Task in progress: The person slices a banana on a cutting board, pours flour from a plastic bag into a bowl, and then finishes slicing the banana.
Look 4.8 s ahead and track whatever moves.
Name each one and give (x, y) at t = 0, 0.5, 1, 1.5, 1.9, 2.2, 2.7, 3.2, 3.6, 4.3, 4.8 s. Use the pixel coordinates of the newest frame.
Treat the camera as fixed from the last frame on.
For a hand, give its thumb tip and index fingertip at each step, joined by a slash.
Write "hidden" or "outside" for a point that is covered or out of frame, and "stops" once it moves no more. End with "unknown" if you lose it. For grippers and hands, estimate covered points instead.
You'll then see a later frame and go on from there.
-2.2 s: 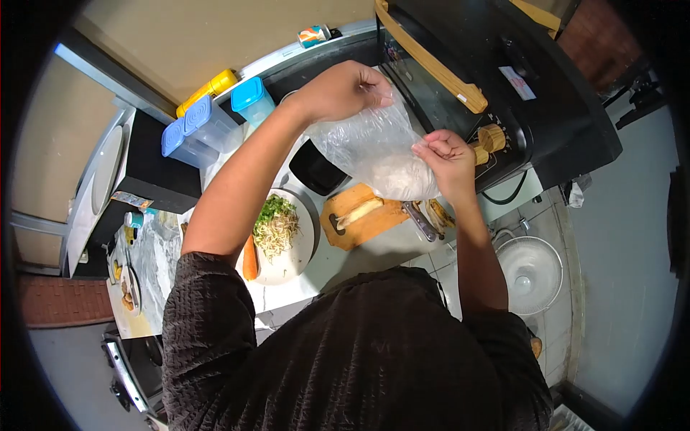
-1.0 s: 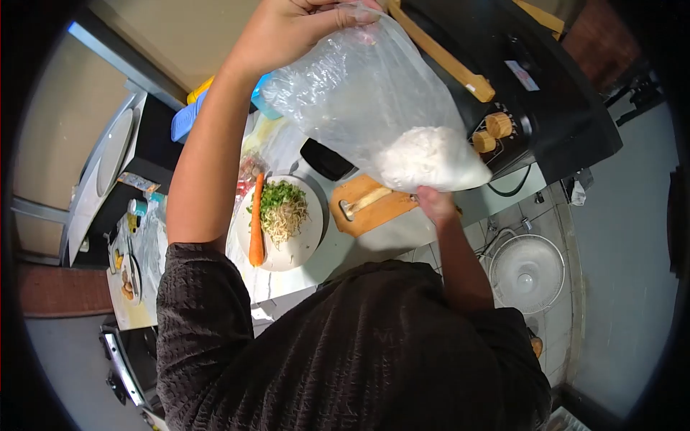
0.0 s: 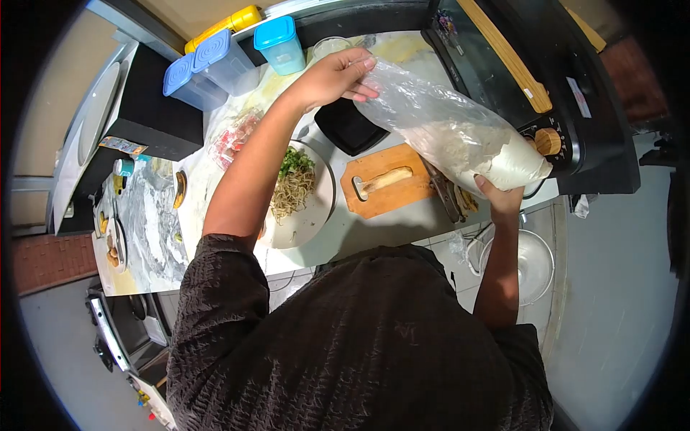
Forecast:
clear plastic bag of flour: (453, 131) (455, 129) (457, 122) (450, 123) (449, 120) (447, 121) (448, 122) (443, 120) (441, 117) (442, 126) (444, 130)
left hand: (371, 61)/(377, 66) (359, 63)/(367, 71) (353, 57)/(363, 61) (354, 67)/(361, 71) (350, 72)/(358, 78) (346, 72)/(354, 77) (348, 74)/(355, 82) (342, 73)/(349, 77) (342, 72)/(349, 79) (351, 72)/(357, 76) (360, 76)/(366, 78)
right hand: (477, 180)/(493, 149) (478, 166)/(495, 138) (479, 161)/(496, 132) (473, 154)/(491, 123) (471, 149)/(489, 118) (472, 145)/(491, 116) (476, 147)/(490, 117) (471, 147)/(486, 114) (472, 146)/(486, 116) (472, 157)/(490, 125) (474, 162)/(492, 131)

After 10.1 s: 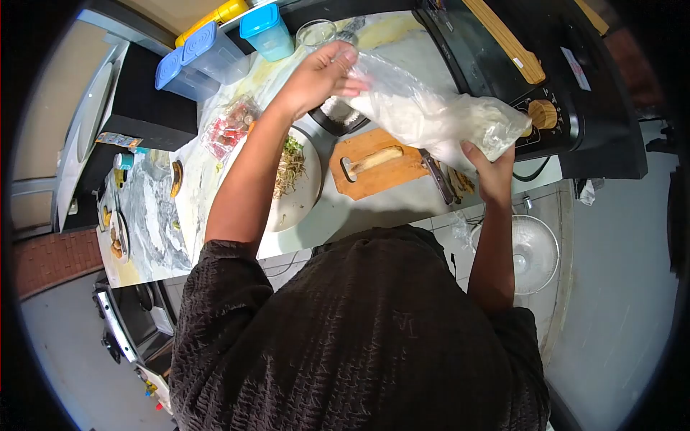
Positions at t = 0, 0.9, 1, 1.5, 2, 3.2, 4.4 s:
clear plastic bag of flour: (433, 112) (442, 116) (442, 118) (444, 116) (443, 115) (432, 118) (415, 113)
left hand: (354, 53)/(361, 58) (368, 48)/(375, 51) (373, 51)/(377, 57) (366, 46)/(374, 48) (364, 48)/(373, 49) (370, 53)/(376, 57) (376, 54)/(380, 57)
right hand: (463, 144)/(485, 114) (468, 147)/(492, 118) (468, 146)/(492, 119) (472, 145)/(495, 119) (468, 146)/(492, 119) (465, 147)/(484, 120) (443, 140)/(474, 127)

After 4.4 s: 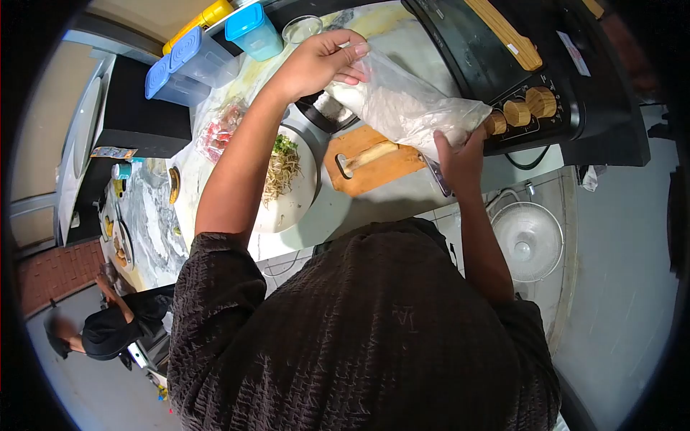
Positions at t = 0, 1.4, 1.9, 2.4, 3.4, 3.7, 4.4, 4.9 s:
clear plastic bag of flour: (408, 106) (378, 98) (378, 97) (378, 97) (384, 97) (382, 98) (380, 98) (386, 98)
left hand: (362, 47)/(367, 51) (304, 95)/(303, 90) (332, 110)/(332, 102) (337, 115)/(344, 98) (345, 126)/(353, 97) (347, 124)/(355, 95) (350, 135)/(359, 101) (350, 137)/(358, 103)
right hand: (438, 132)/(470, 116) (387, 81)/(390, 81) (387, 81)/(394, 85) (387, 80)/(395, 85) (399, 77)/(401, 82) stops

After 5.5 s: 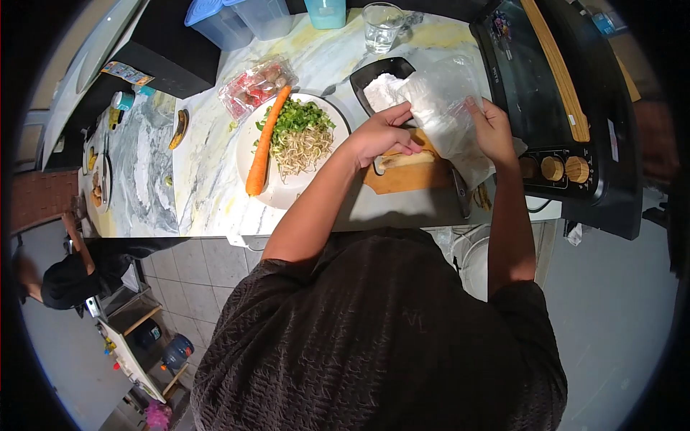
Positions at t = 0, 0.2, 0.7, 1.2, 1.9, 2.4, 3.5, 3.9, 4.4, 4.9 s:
left hand: (406, 136)/(406, 104) (406, 139)/(407, 107) (405, 136)/(405, 102) (409, 138)/(408, 101) (407, 130)/(408, 100) (410, 132)/(413, 98) (411, 130)/(423, 109) (412, 132)/(420, 111) (407, 139)/(417, 117) (402, 143)/(413, 125)

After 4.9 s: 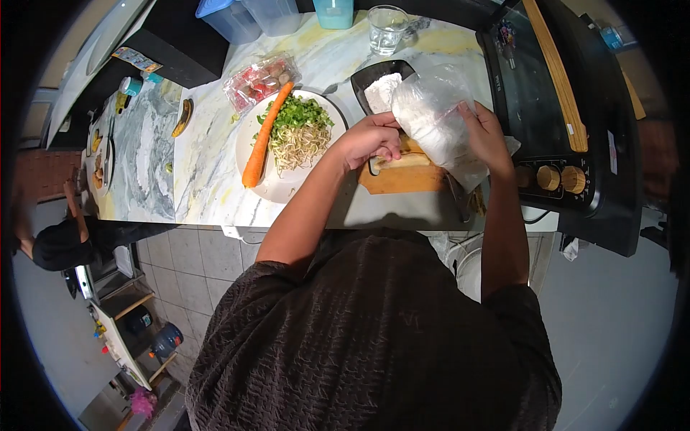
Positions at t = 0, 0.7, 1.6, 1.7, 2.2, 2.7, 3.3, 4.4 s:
clear plastic bag of flour: (440, 121) (436, 122) (451, 116) (452, 114) (449, 118) (450, 124) (463, 122) (490, 129)
left hand: (397, 144)/(410, 127) (395, 140)/(406, 115) (408, 128)/(421, 104) (410, 131)/(424, 107) (401, 134)/(413, 107) (413, 85)/(443, 61) (443, 89)/(438, 84) (501, 101)/(490, 89)
right hand: (459, 104)/(450, 102) (453, 100)/(444, 102) (471, 103)/(461, 102) (471, 104)/(461, 104) (471, 106)/(459, 106) (475, 111)/(464, 104) (490, 110)/(474, 104) (523, 107)/(510, 105)

